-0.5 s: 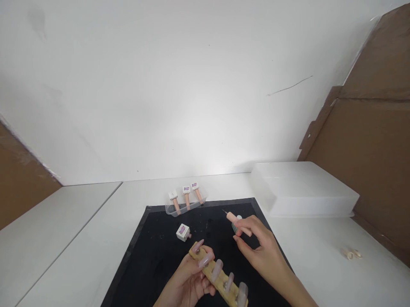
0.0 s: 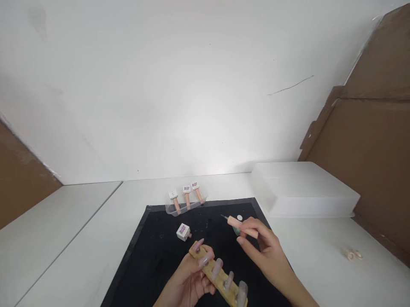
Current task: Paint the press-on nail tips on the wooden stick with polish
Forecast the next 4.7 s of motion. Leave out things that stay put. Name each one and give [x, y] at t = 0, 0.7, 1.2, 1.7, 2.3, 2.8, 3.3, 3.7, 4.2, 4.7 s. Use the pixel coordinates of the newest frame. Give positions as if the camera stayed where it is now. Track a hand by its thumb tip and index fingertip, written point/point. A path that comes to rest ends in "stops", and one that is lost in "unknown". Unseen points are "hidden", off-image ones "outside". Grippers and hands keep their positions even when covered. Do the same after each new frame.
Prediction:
peach nail polish brush cap: [241, 226] [241, 254] [244, 245] [242, 242] [241, 246] [239, 254] [242, 254] [238, 250] [236, 257] [242, 247]
left hand: [207, 253]/[208, 251] [209, 251]/[213, 255] [210, 257]/[211, 259] [210, 262]/[213, 260] [209, 263]/[214, 259] [212, 263]/[216, 258] [209, 256]/[215, 255] [209, 254]/[215, 255] [208, 251]/[213, 252] [206, 253]/[211, 253]
right hand: [242, 236]/[240, 233] [244, 254]/[236, 251] [246, 238]/[242, 241] [243, 234]/[240, 237] [241, 238]/[239, 243] [237, 250]/[236, 252] [242, 250]/[239, 252] [237, 244]/[235, 247] [238, 253]/[233, 253] [244, 240]/[240, 243]

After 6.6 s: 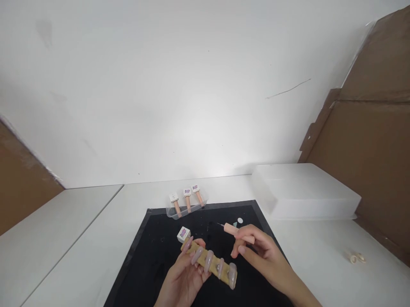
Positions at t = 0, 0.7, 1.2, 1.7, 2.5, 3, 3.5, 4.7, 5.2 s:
wooden stick with press-on nail tips: [209, 262] [211, 262] [209, 261] [204, 252] [205, 255] [200, 257] [182, 247] [153, 246] [159, 244]
peach nail polish brush cap: [238, 233] [236, 237] [235, 228] [232, 234] [229, 239] [228, 239] [227, 237] [199, 252] [199, 248]
left hand: [195, 248]/[194, 242] [198, 249]/[199, 242] [198, 253]/[198, 245] [192, 260]/[183, 259] [208, 258]/[205, 244] [214, 258]/[215, 247] [198, 242]/[193, 226] [161, 245]/[158, 246] [166, 243]/[164, 244]
right hand: [239, 244]/[235, 242] [241, 256]/[237, 254] [237, 242]/[237, 244] [230, 244]/[235, 245] [229, 257]/[234, 248] [226, 254]/[230, 248] [228, 236]/[221, 233] [204, 259]/[193, 248] [204, 254]/[195, 244]

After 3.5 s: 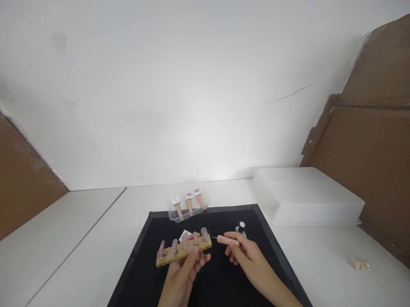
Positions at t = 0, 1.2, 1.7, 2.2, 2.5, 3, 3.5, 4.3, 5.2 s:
wooden stick with press-on nail tips: [184, 250] [157, 248] [162, 247] [166, 244] [168, 244] [178, 249] [205, 266] [210, 267] [208, 267]
peach nail polish brush cap: [227, 241] [201, 255] [201, 252] [202, 250] [205, 250] [232, 234] [243, 246] [240, 247] [240, 243]
left hand: [199, 245]/[194, 230] [164, 248]/[162, 249] [169, 245]/[167, 246] [171, 244]/[172, 242] [174, 243]/[173, 243] [190, 245]/[189, 254] [217, 264]/[220, 261] [223, 266]/[223, 262] [220, 265]/[221, 263]
right hand: [228, 240]/[221, 237] [205, 262]/[194, 251] [205, 257]/[196, 247] [207, 255]/[197, 245] [210, 255]/[200, 247] [238, 232]/[232, 233] [244, 238]/[244, 246] [239, 240]/[239, 246] [248, 233]/[243, 243]

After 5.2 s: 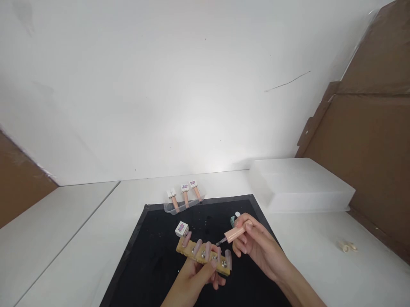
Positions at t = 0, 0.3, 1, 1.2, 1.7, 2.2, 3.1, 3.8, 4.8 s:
wooden stick with press-on nail tips: [204, 257] [205, 257] [207, 257] [207, 257] [207, 259] [211, 261] [212, 263] [208, 257] [209, 261]
peach nail polish brush cap: [237, 231] [239, 233] [237, 240] [236, 240] [243, 238] [239, 244] [240, 241] [243, 241] [238, 239]
left hand: [216, 255]/[217, 252] [218, 257]/[219, 253] [221, 258]/[222, 254] [222, 258]/[222, 255] [221, 259]/[223, 256] [225, 264]/[227, 259] [226, 265]/[228, 258] [221, 260]/[222, 252] [222, 266]/[226, 258]
right hand: [245, 221]/[240, 231] [238, 231]/[238, 232] [235, 235]/[235, 239] [234, 235]/[236, 243] [239, 227]/[242, 236] [230, 235]/[245, 246] [231, 232]/[247, 248] [235, 229]/[245, 242] [234, 226]/[240, 239]

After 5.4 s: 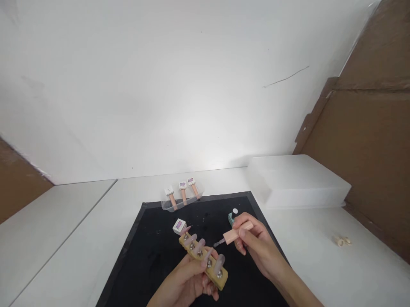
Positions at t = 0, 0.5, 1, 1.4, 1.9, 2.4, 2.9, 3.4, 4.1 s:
wooden stick with press-on nail tips: [203, 260] [205, 258] [204, 259] [202, 259] [200, 259] [196, 254] stops
peach nail polish brush cap: [236, 233] [231, 242] [232, 236] [236, 230] [237, 228] [238, 229] [233, 235] [238, 229] [239, 230]
left hand: [209, 257]/[216, 257] [211, 258]/[214, 250] [209, 260]/[215, 255] [208, 259]/[215, 259] [207, 257]/[214, 257] [204, 251]/[211, 250] stops
right hand: [239, 227]/[235, 231] [231, 240]/[229, 242] [230, 233]/[230, 236] [235, 225]/[235, 230] [237, 222]/[236, 227] [239, 219]/[237, 227] [232, 227]/[232, 234] [237, 222]/[237, 229] [238, 222]/[238, 229]

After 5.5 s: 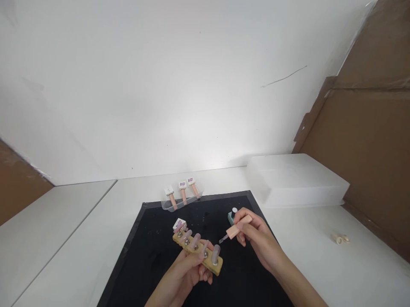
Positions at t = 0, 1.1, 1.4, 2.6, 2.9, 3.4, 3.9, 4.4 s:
peach nail polish brush cap: [238, 227] [233, 233] [233, 234] [236, 237] [237, 235] [237, 237] [238, 227] [235, 232]
left hand: [205, 250]/[213, 249] [207, 248]/[214, 248] [208, 248]/[214, 248] [210, 249]/[214, 247] [210, 250]/[214, 249] [210, 250]/[213, 247] [211, 252]/[213, 249] [215, 254]/[216, 250]
right hand: [234, 220]/[237, 227] [230, 225]/[231, 236] [229, 226]/[232, 238] [231, 234]/[233, 246] [234, 228]/[234, 238] [233, 230]/[233, 241] [235, 220]/[239, 237] [229, 225]/[238, 242]

